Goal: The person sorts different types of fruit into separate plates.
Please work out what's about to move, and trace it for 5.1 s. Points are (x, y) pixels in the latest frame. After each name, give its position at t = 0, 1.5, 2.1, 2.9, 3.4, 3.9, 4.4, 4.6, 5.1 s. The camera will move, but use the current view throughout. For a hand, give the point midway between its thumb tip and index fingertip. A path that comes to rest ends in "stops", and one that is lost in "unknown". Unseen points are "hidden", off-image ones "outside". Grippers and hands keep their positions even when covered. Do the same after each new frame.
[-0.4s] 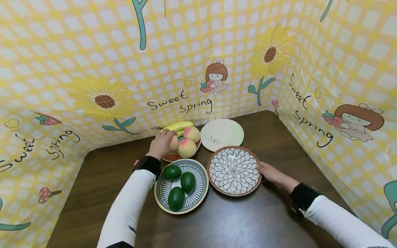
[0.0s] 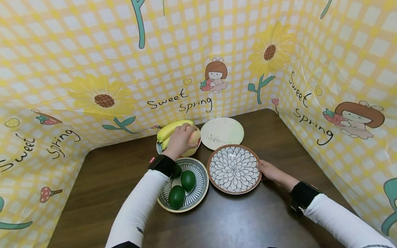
yellow-pink peach: (192, 137) (242, 159) stops
left hand: (192, 136) (244, 157) (243, 156) (191, 140) (189, 145) (189, 145) (188, 145) (188, 145) (191, 145)

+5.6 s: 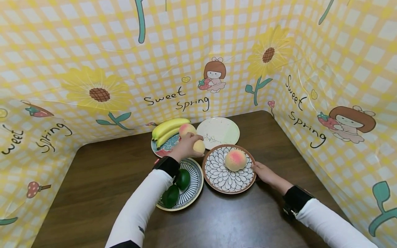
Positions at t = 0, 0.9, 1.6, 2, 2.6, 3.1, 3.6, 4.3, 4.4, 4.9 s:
yellow-pink peach: (197, 147) (230, 171) (238, 181) (240, 180) (238, 178) (238, 178) stops
left hand: (197, 147) (230, 172) (239, 182) (241, 181) (240, 176) (239, 173) (224, 141) (185, 126) (184, 127) (186, 130)

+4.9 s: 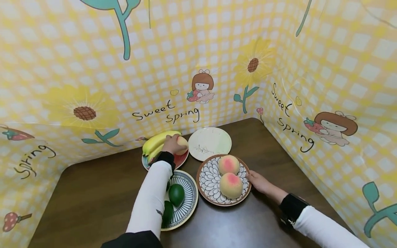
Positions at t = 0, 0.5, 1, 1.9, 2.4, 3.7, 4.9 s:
yellow-pink peach: (180, 145) (181, 147) (177, 148) (211, 167) (212, 173) (211, 175) (210, 177)
left hand: (177, 141) (181, 148) (179, 146) (211, 167) (212, 174) (210, 174) (156, 135)
right hand: (238, 175) (238, 174) (238, 174) (239, 172) (239, 172) (238, 173) (227, 143)

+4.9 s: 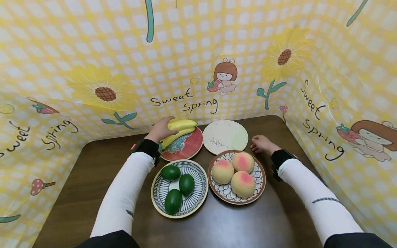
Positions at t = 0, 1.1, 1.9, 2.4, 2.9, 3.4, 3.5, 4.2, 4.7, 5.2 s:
yellow banana: (177, 125) (180, 127) (187, 120) (219, 123) (233, 134) (235, 135) stops
left hand: (172, 124) (174, 127) (182, 121) (213, 125) (224, 137) (228, 137) (228, 137) (188, 127) (172, 134) (175, 138)

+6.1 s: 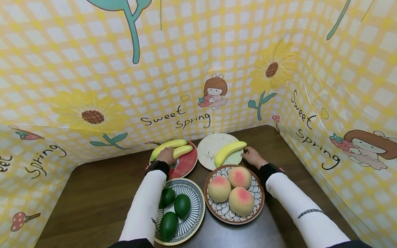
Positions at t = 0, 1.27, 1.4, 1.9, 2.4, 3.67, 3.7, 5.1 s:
yellow banana: (176, 152) (175, 147) (176, 146) (185, 141) (197, 138) (220, 140) (220, 139) (222, 144)
left hand: (169, 154) (169, 150) (170, 149) (177, 143) (188, 140) (212, 141) stops

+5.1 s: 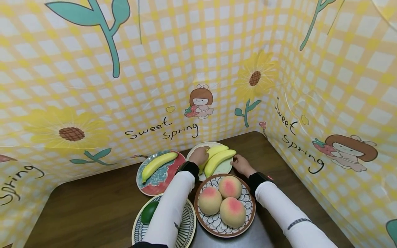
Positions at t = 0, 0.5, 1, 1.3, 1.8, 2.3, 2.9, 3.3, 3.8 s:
yellow banana: (157, 163) (157, 163) (157, 163) (157, 163) (155, 162) (156, 160) (158, 160) (161, 157) (176, 146)
left hand: (203, 150) (188, 139) (166, 143) (158, 150) (154, 160) (154, 165) (154, 164) (155, 159) (166, 148)

